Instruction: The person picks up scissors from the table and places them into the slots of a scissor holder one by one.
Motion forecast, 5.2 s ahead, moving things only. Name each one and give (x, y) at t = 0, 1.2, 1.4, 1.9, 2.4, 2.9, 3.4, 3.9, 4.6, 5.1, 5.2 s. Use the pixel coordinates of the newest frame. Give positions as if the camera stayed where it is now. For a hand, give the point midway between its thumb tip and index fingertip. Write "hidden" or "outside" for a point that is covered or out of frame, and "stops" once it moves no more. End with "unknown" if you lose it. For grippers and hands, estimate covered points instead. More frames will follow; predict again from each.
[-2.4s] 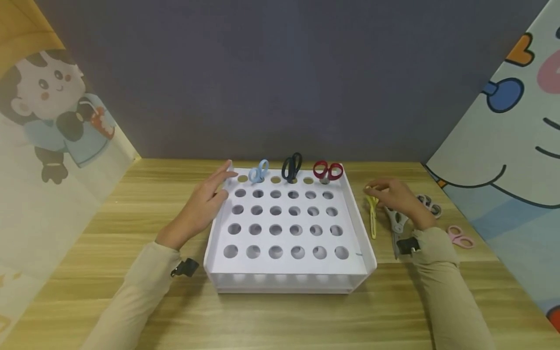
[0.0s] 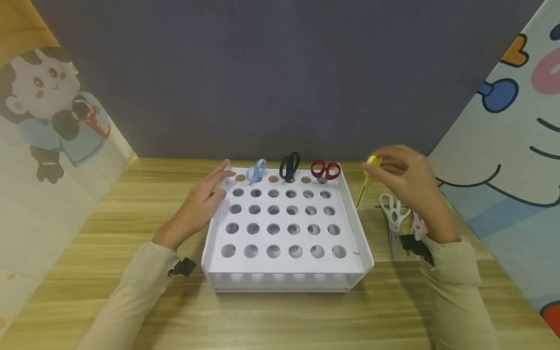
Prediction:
small yellow scissors: (366, 179) (344, 179) (337, 188) (332, 197) (331, 204) stops
right hand: (374, 163) (352, 167) (343, 175) (332, 194) (331, 209) (353, 186) (380, 181) (394, 188) (389, 205) stops

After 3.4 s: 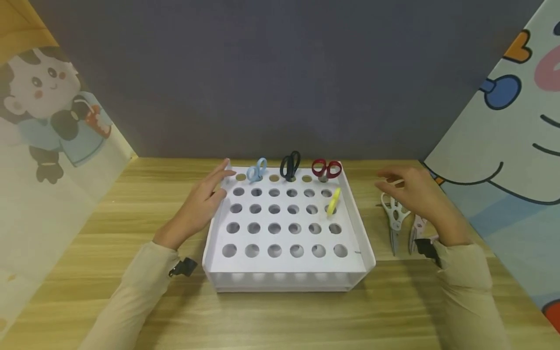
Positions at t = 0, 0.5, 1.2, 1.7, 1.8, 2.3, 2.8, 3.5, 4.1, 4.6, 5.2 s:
large white scissors: (395, 222) (395, 222) (393, 222) (394, 223) (394, 223) (392, 225) (389, 223) (387, 217) (385, 208) (385, 198) (382, 184)
right hand: (382, 179) (396, 187) (390, 204) (390, 202) (390, 201) (389, 200) (386, 200) (386, 187) (386, 177) (387, 169) (390, 156)

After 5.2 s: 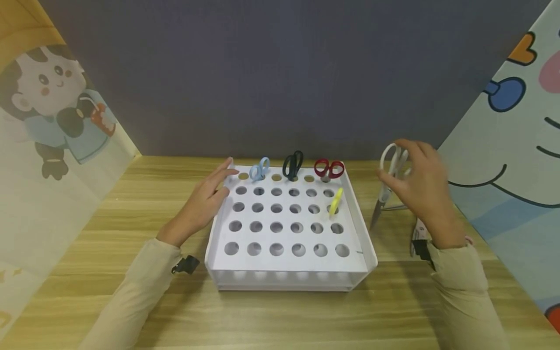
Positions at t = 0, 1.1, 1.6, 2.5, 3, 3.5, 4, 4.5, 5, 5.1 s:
large white scissors: (387, 184) (412, 158) (384, 150) (306, 176) (299, 190) (296, 191) (301, 190) stops
right hand: (392, 157) (436, 128) (406, 124) (306, 157) (294, 183) (295, 183) (311, 180) (335, 180) (353, 170) (357, 167)

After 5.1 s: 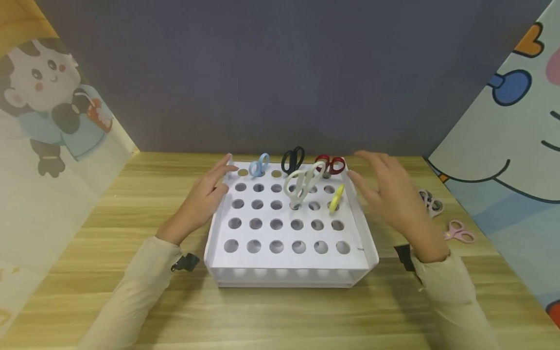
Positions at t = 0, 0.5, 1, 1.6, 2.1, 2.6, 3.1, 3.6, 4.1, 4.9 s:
large pale pink scissors: (429, 209) (429, 209) (429, 209) (429, 209) (429, 209) (421, 224) (424, 224) (427, 224) (425, 222) (399, 210)
right hand: (356, 164) (389, 157) (401, 163) (417, 176) (429, 189) (425, 198) (425, 203) (424, 198) (424, 192) (420, 181)

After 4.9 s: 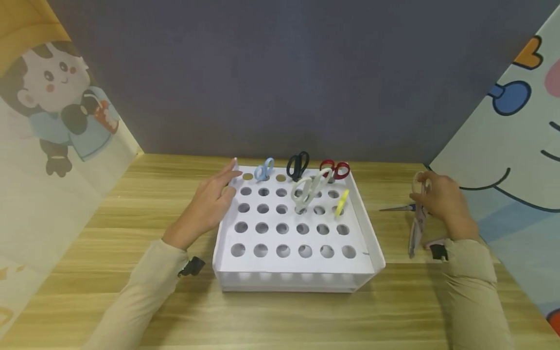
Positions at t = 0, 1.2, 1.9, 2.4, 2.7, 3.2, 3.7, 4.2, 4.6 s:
large pale pink scissors: (419, 214) (409, 191) (413, 169) (409, 159) (406, 152) (386, 130) (345, 121) (299, 139) (268, 166)
right hand: (422, 186) (420, 164) (431, 146) (429, 138) (431, 128) (402, 105) (354, 98) (297, 116) (256, 154)

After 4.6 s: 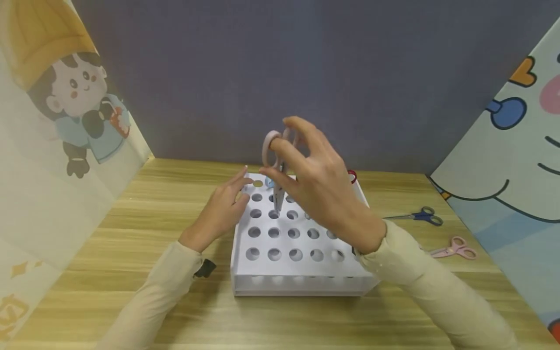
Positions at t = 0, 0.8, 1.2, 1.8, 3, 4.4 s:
large pale pink scissors: (280, 170) (273, 190) (274, 192) stops
right hand: (269, 159) (274, 192) (277, 198) (301, 204) (390, 176) (431, 199)

